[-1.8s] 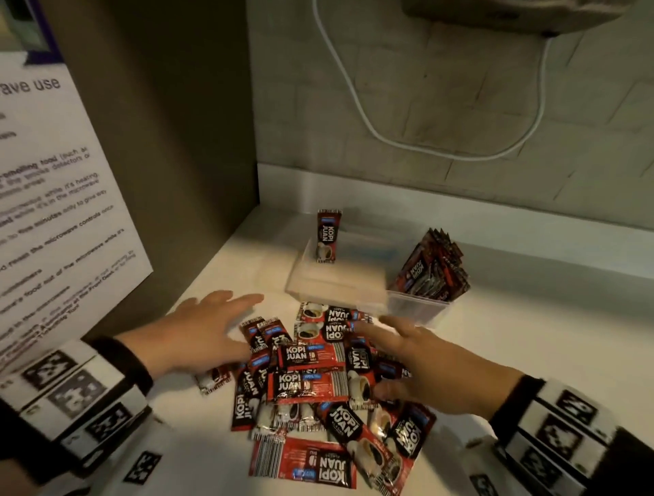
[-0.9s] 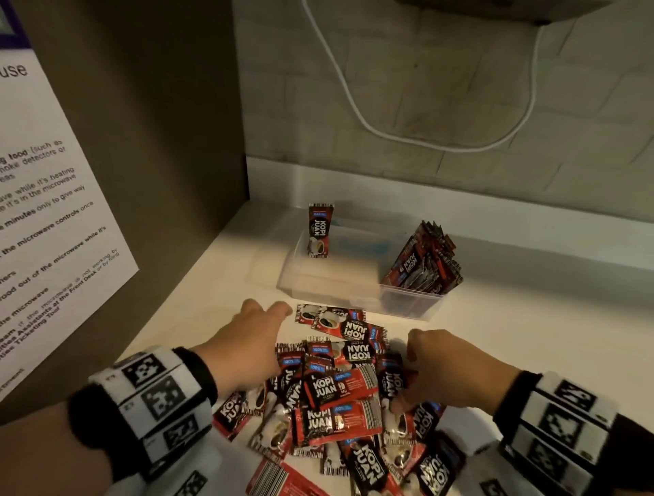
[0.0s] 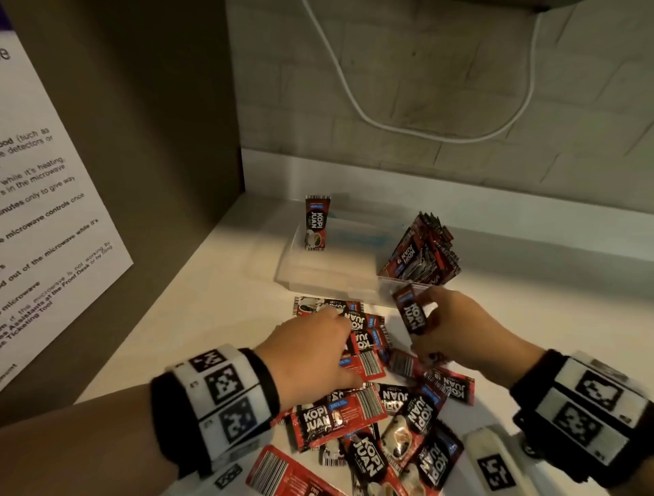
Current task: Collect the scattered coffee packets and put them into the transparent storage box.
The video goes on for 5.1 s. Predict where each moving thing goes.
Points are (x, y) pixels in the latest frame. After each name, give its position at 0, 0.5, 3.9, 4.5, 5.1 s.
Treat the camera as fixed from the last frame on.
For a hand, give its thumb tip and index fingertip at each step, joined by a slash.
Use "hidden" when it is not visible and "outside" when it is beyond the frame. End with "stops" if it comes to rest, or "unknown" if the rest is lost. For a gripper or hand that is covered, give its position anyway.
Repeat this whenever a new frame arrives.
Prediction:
handful of coffee packets: (349, 346) (351, 326) (374, 233) (385, 237) (386, 239)
handful of coffee packets: (411, 311) (402, 367) (407, 217) (406, 216) hidden
left hand: (369, 380)/(351, 340) (350, 351)/(351, 334) (368, 234)/(357, 220) (389, 272)/(395, 256) (401, 278)/(376, 231)
right hand: (414, 345)/(410, 309) (419, 425)/(375, 372) (397, 203)/(407, 192) (398, 210)/(413, 196) (396, 226)/(423, 202)

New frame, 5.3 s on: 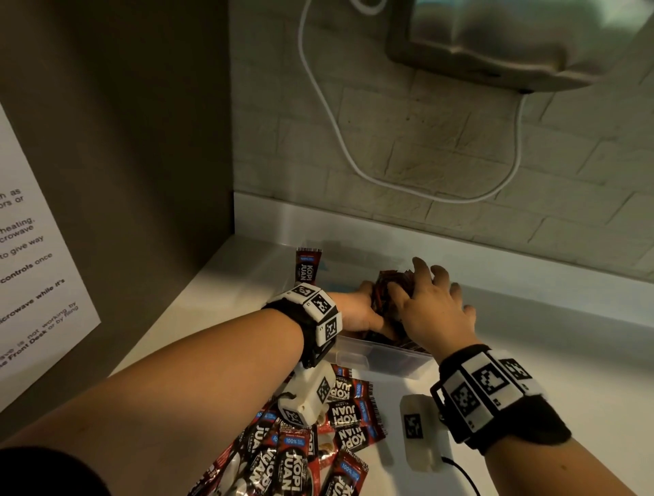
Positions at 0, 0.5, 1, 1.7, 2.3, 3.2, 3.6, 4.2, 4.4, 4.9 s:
bunch of red and black coffee packets: hidden hidden hidden hidden hidden (288, 414) (288, 407) (280, 386) (274, 373) (305, 425)
bunch of red and black coffee packets: hidden hidden hidden hidden hidden hidden (388, 398) (379, 383) (357, 460) (378, 396)
left hand: (397, 336)/(375, 292) (412, 319)/(400, 313) (450, 320)/(397, 306) (419, 269)/(415, 313) (365, 283)/(360, 278) outside/(317, 417) (291, 420)/(285, 384) (287, 403)/(271, 392) (275, 371)/(263, 378) (311, 462)/(300, 430)
right hand: (392, 280)/(415, 256) (438, 268)/(426, 278) (429, 273)/(414, 278) (440, 269)/(430, 276) (390, 328)/(393, 331) outside/(330, 405) (398, 402)/(379, 390) (381, 399)/(382, 391) outside/(318, 452) (365, 414)/(368, 406)

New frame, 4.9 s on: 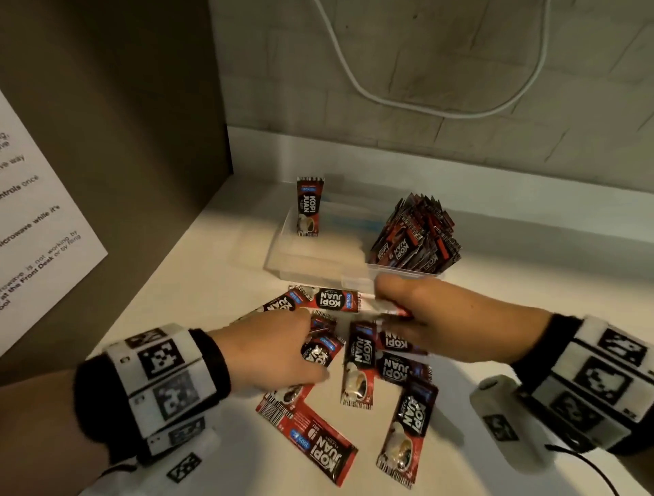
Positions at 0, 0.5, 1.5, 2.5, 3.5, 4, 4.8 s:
bunch of red and black coffee packets: (317, 340) (317, 340) (333, 408) (287, 299) (303, 332) (326, 333) (305, 192)
bunch of red and black coffee packets: (386, 307) (394, 322) (403, 408) (341, 308) (396, 316) (420, 314) (379, 182)
red coffee packet with barcode: (308, 437) (308, 437) (323, 459) hidden hidden hidden hidden
left hand: (325, 370)/(313, 344) (309, 336)/(310, 337) (318, 443)/(344, 389) (290, 318)/(282, 292) (302, 350)/(300, 334) (313, 348)/(319, 334) (340, 175)/(324, 188)
right hand: (374, 324)/(376, 316) (384, 347)/(380, 320) (403, 433)/(388, 400) (337, 323)/(340, 323) (399, 333)/(391, 327) (418, 338)/(410, 329) (360, 152)/(365, 152)

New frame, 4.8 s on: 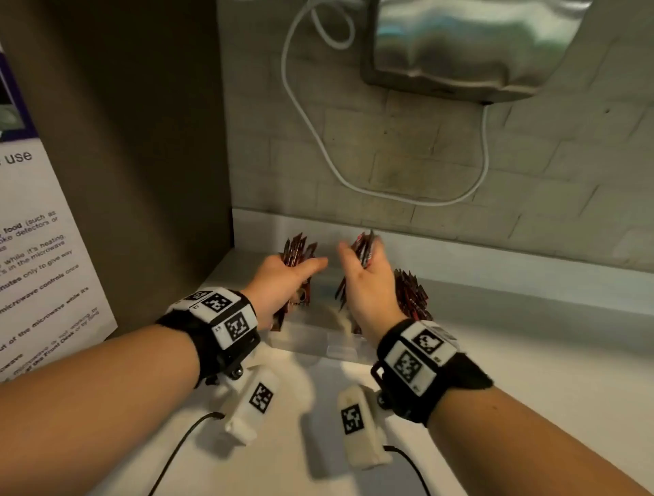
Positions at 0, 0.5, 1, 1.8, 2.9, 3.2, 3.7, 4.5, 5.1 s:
single red and black coffee packet: (301, 277) (301, 277) (301, 277) (301, 277) (301, 277) (301, 277) (302, 302) hidden hidden
bunch of red and black coffee packets: (295, 271) (317, 264) (331, 298) (349, 309) hidden hidden hidden hidden hidden
bunch of red and black coffee packets: (358, 264) (340, 292) (350, 289) (366, 293) hidden hidden hidden hidden hidden
left hand: (326, 257)/(313, 266) (327, 267)/(321, 248) (337, 293)/(349, 294) (343, 331)/(352, 331) (385, 273)/(405, 301) (377, 281)/(389, 302) (318, 254)/(299, 231) (399, 320)/(362, 266) (363, 377)/(364, 305)
right hand: (341, 240)/(345, 239) (326, 308)/(330, 300) (334, 312)/(348, 289) (342, 311)/(370, 270) (414, 270)/(402, 286) (416, 272)/(405, 287) (417, 273)/(408, 287) (414, 273)/(405, 285) (400, 302)/(393, 295)

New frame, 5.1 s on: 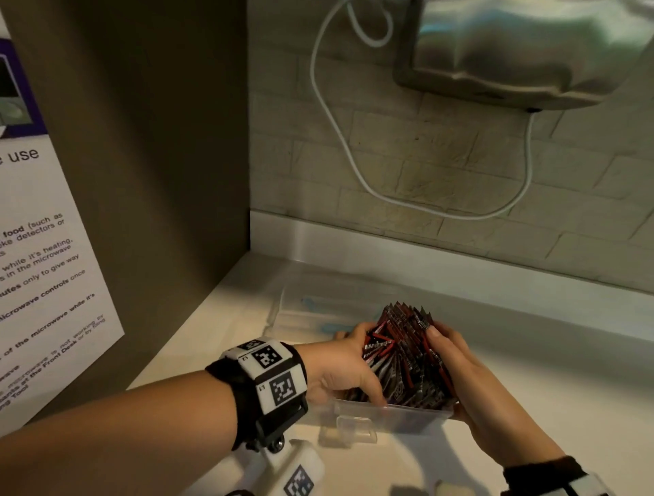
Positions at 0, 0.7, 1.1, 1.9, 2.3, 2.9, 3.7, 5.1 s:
stack of Kopi Juan coffee packets: hidden (374, 348) (371, 347) (370, 351) (366, 353) (365, 356) (360, 357) (331, 348)
left hand: (382, 408)/(384, 324) (379, 382)/(386, 342) (383, 368)/(395, 345) (381, 360)/(399, 353) (365, 370)/(383, 358) (379, 370)/(389, 352) (376, 372)/(383, 356) (348, 351)/(349, 344)
right hand: (429, 329)/(419, 317) (372, 381)/(386, 308) (382, 368)/(387, 311) (363, 363)/(387, 317) (359, 381)/(381, 381) (365, 401)/(366, 379) (375, 392)/(374, 380) (378, 377)/(358, 368)

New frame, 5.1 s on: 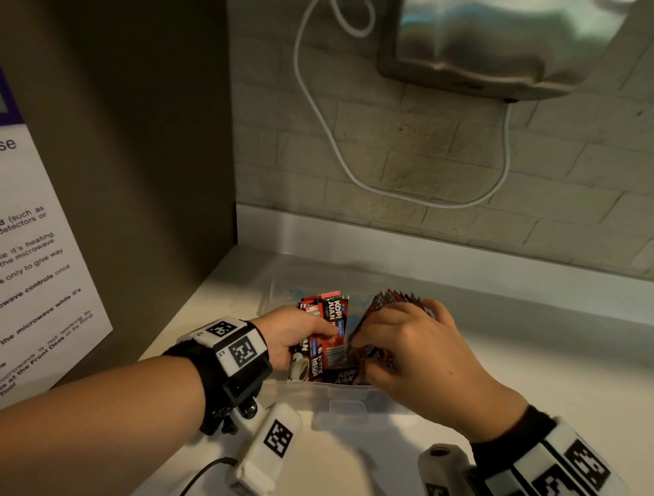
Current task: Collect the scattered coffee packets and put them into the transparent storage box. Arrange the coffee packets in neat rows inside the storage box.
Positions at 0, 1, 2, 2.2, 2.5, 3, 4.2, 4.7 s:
stack of Kopi Juan coffee packets: (322, 335) (348, 333) (348, 334) (344, 334) (329, 326) (284, 311) (265, 304) (250, 290)
left hand: (339, 338)/(340, 331) (366, 328)/(367, 327) (365, 329)/(364, 329) (361, 328)/(356, 327) (348, 316)/(344, 315) (306, 299)/(312, 298) (279, 260)/(251, 259) (266, 259)/(292, 269)
right hand: (369, 359)/(349, 353) (371, 362)/(404, 290) (365, 382)/(404, 295) (365, 381)/(405, 294) (374, 363)/(417, 281) (260, 361)/(293, 309) (255, 336)/(272, 312) (266, 291)/(269, 300)

